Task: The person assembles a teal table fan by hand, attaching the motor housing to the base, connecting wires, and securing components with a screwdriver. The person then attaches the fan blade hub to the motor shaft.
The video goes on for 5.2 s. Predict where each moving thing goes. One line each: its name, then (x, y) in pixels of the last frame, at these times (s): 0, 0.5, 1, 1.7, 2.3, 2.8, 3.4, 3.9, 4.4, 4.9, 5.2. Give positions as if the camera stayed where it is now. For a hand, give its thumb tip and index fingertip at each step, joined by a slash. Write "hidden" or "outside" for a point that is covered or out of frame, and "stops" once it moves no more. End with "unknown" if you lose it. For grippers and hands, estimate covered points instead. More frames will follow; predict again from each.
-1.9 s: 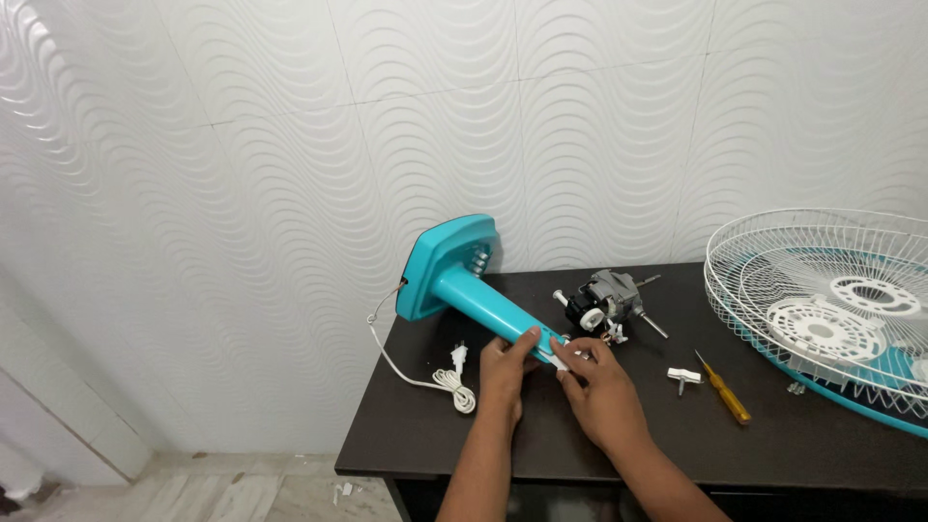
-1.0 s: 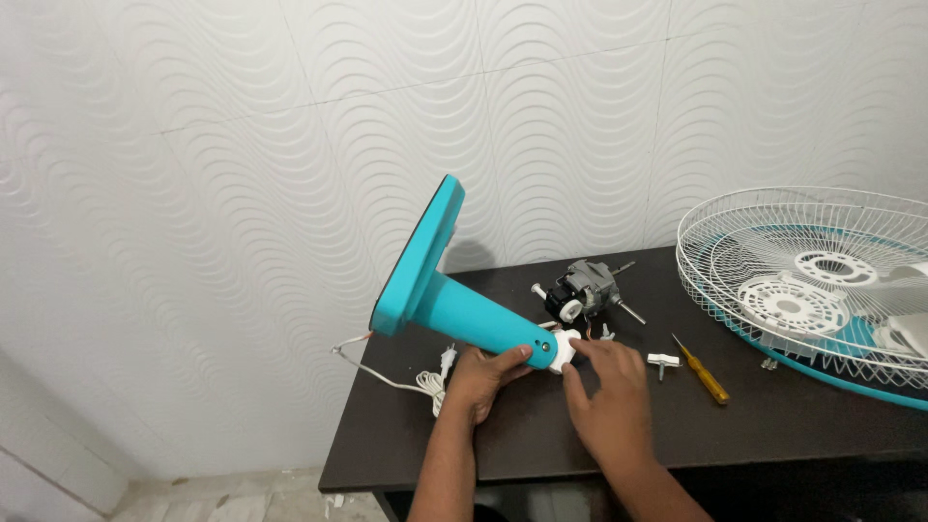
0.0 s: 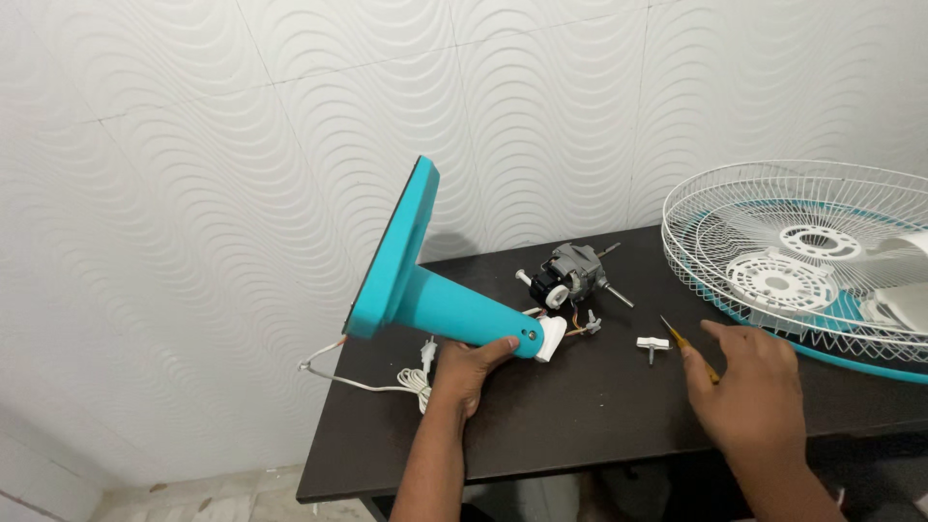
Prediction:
yellow-handled screwdriver: (693, 354) (747, 333) (580, 337) (565, 342) (569, 340) (573, 336) (576, 331) (568, 326) stops
right hand: (688, 351)/(709, 324) (734, 343)/(751, 337) (579, 341)/(583, 326) (560, 350)/(565, 331) (563, 346)/(572, 330) (570, 339)/(574, 325) (574, 330)/(577, 314) (579, 330)/(581, 295) stops

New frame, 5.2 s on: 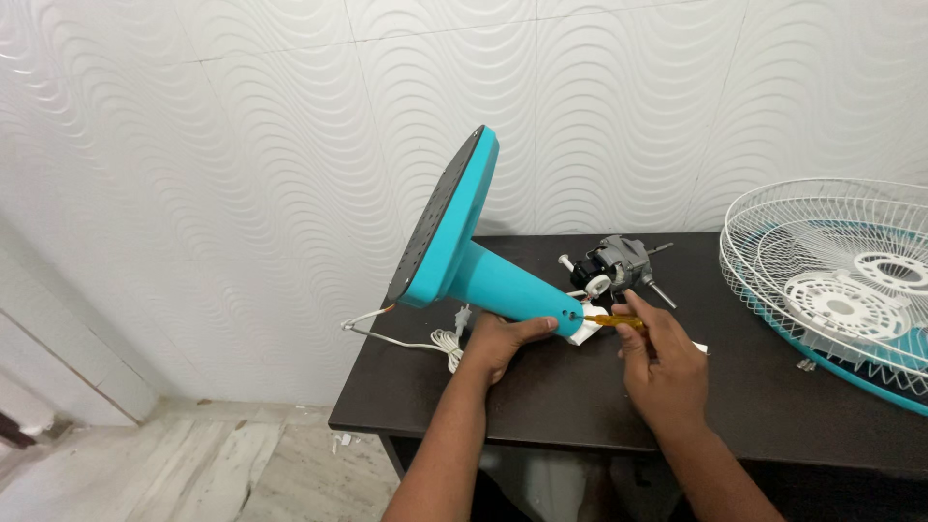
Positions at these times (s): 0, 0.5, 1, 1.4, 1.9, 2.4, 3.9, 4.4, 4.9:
teal fan base with stand: (468, 265) (474, 264) (476, 266) (473, 262) (470, 266) (475, 269) (473, 271) (469, 266) (483, 277)
right hand: (620, 321)/(627, 289) (618, 324)/(624, 295) (619, 328)/(622, 297) (622, 330)/(622, 299) (602, 339)/(613, 315) (616, 332)/(632, 316) (615, 334)/(625, 325) (604, 345)/(615, 334) (607, 343)/(620, 325)

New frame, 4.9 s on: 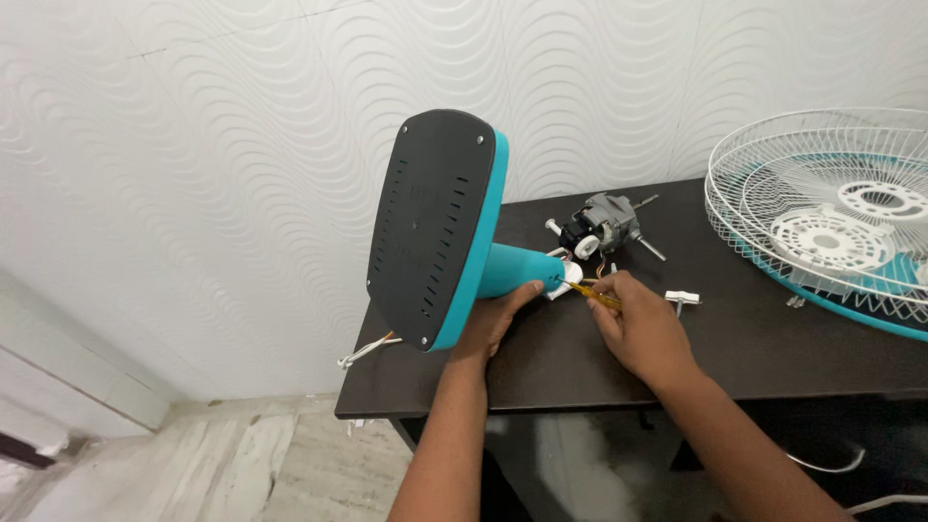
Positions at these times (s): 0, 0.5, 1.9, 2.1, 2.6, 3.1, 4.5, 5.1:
teal fan base with stand: (463, 254) (454, 248) (429, 249) (435, 250) (440, 248) (445, 244) (441, 241) (437, 242)
left hand: (537, 286)/(509, 266) (532, 288)/(501, 249) (522, 276)/(513, 268) (525, 278)/(514, 269) (528, 280)/(521, 271) (535, 282)/(519, 272) (528, 273)/(520, 264) (529, 275)/(517, 262)

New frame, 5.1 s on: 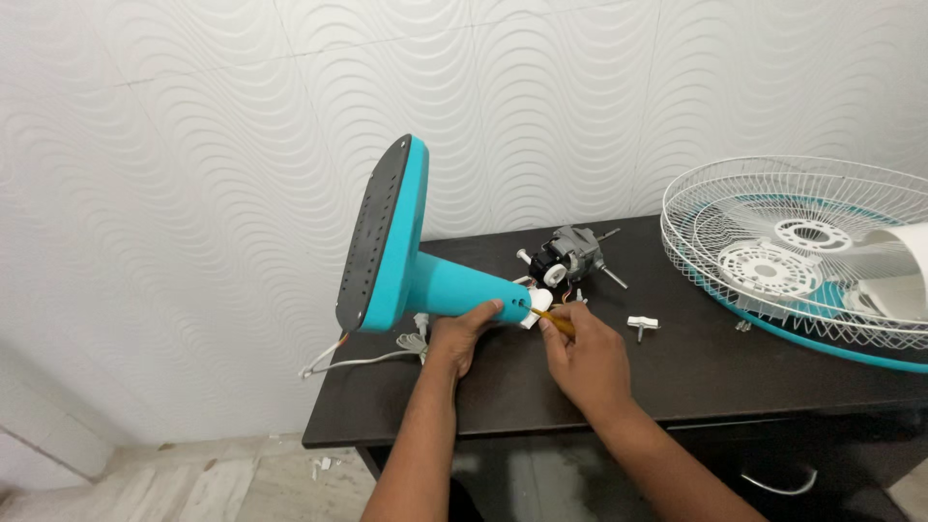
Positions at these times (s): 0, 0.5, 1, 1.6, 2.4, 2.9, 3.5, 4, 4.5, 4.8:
teal fan base with stand: (410, 271) (415, 272) (414, 267) (407, 262) (403, 237) (419, 233) (429, 233) (430, 232) (456, 226) (452, 224)
yellow-handled screwdriver: (555, 320) (563, 320) (562, 326) (559, 327) (523, 337) (518, 335) (516, 344) (509, 345) stops
left hand: (497, 303)/(487, 291) (497, 308)/(490, 294) (495, 306)/(486, 295) (490, 308)/(477, 281) (472, 301)/(474, 286) (474, 305)/(480, 289) (476, 308)/(482, 291) (478, 308)/(485, 289) stops
right hand: (543, 321)/(556, 316) (546, 313)/(558, 322) (547, 321)/(562, 320) (546, 329)/(556, 317) (522, 350)/(522, 330) (516, 333)/(529, 330) (517, 340)/(519, 354) (522, 367)/(522, 353) (518, 376)/(511, 348) (504, 365)/(504, 348)

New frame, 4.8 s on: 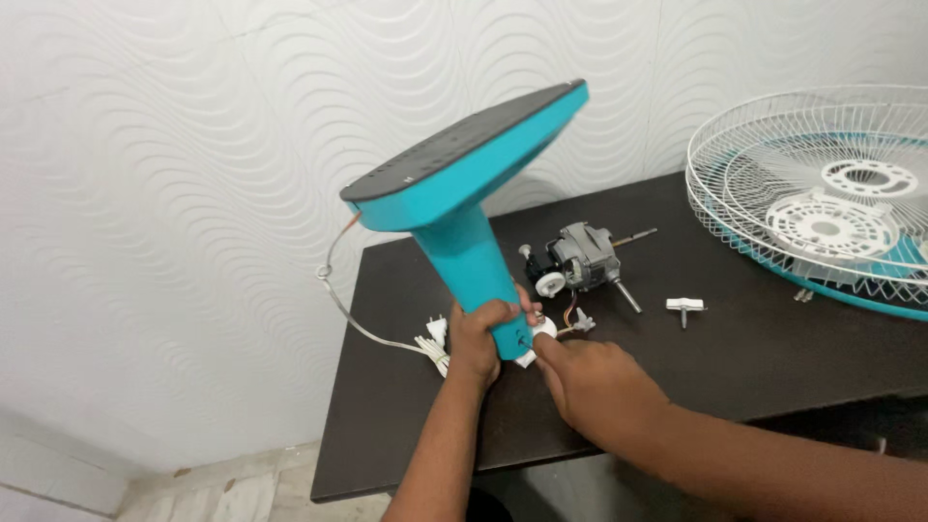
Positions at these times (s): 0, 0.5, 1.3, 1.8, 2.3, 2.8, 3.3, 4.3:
teal fan base with stand: (460, 218) (440, 219) (402, 218) (406, 239) (411, 234) (396, 248) (403, 244) (403, 244)
yellow-handled screwdriver: (540, 354) (528, 353) (698, 234) (704, 256) (699, 257) (707, 263) (706, 249) (711, 282)
left hand: (508, 310)/(517, 297) (499, 309)/(506, 283) (464, 284)/(469, 278) (453, 279)/(465, 285) (452, 275)/(465, 282) (441, 270)/(360, 276) (605, 257)/(551, 233) (599, 300)/(562, 237)
right hand: (541, 373)/(537, 353) (534, 353)/(535, 358) (695, 253)/(708, 232) (699, 269)/(704, 247) (690, 265)/(698, 258) (696, 262)/(707, 276) (715, 248)/(704, 230) (821, 247)/(868, 196)

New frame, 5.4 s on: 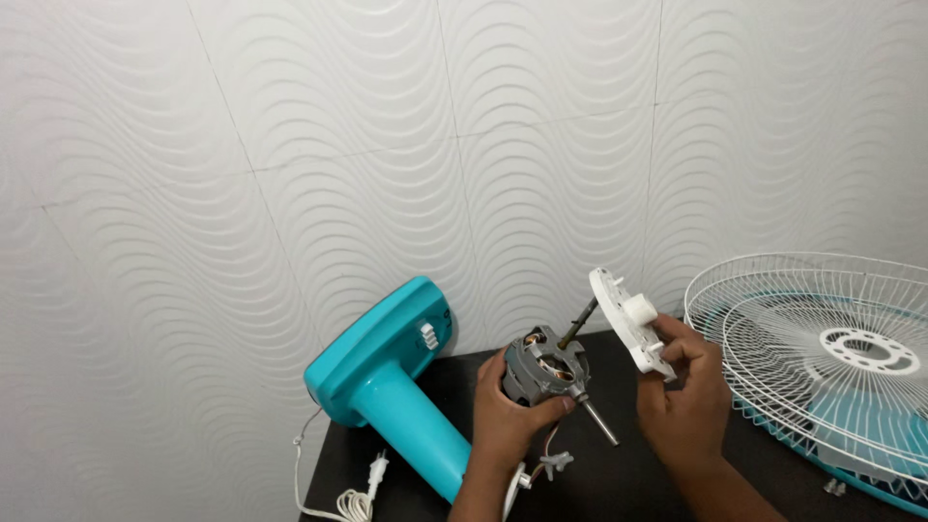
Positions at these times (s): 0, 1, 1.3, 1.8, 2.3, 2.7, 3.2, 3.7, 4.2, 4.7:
grey metal fan motor: (544, 368) (555, 374) (540, 375) (537, 384) (565, 431) (612, 489) (621, 482) (619, 456) (624, 447) (643, 459)
white round perforated motor cover plate: (631, 320) (621, 331) (576, 357) (570, 369) (595, 408) (630, 473) (627, 494) (610, 463) (620, 442) (638, 463)
left hand: (571, 407)/(532, 347) (571, 426)/(538, 349) (570, 425)/(538, 349) (564, 425)/(552, 353) (566, 462)/(584, 389) outside/(620, 453) (576, 461)/(604, 435) (510, 410)/(584, 442) (596, 512)/(602, 438) (596, 491)/(617, 444)
right hand: (645, 360)/(665, 350) (655, 361)/(646, 313) (632, 385)/(609, 327) (647, 379)/(611, 324) (622, 397)/(593, 389) (658, 478)/(644, 459) (644, 489)/(669, 469) (647, 461)/(637, 442) (660, 446)/(652, 441) (679, 457)/(695, 438)

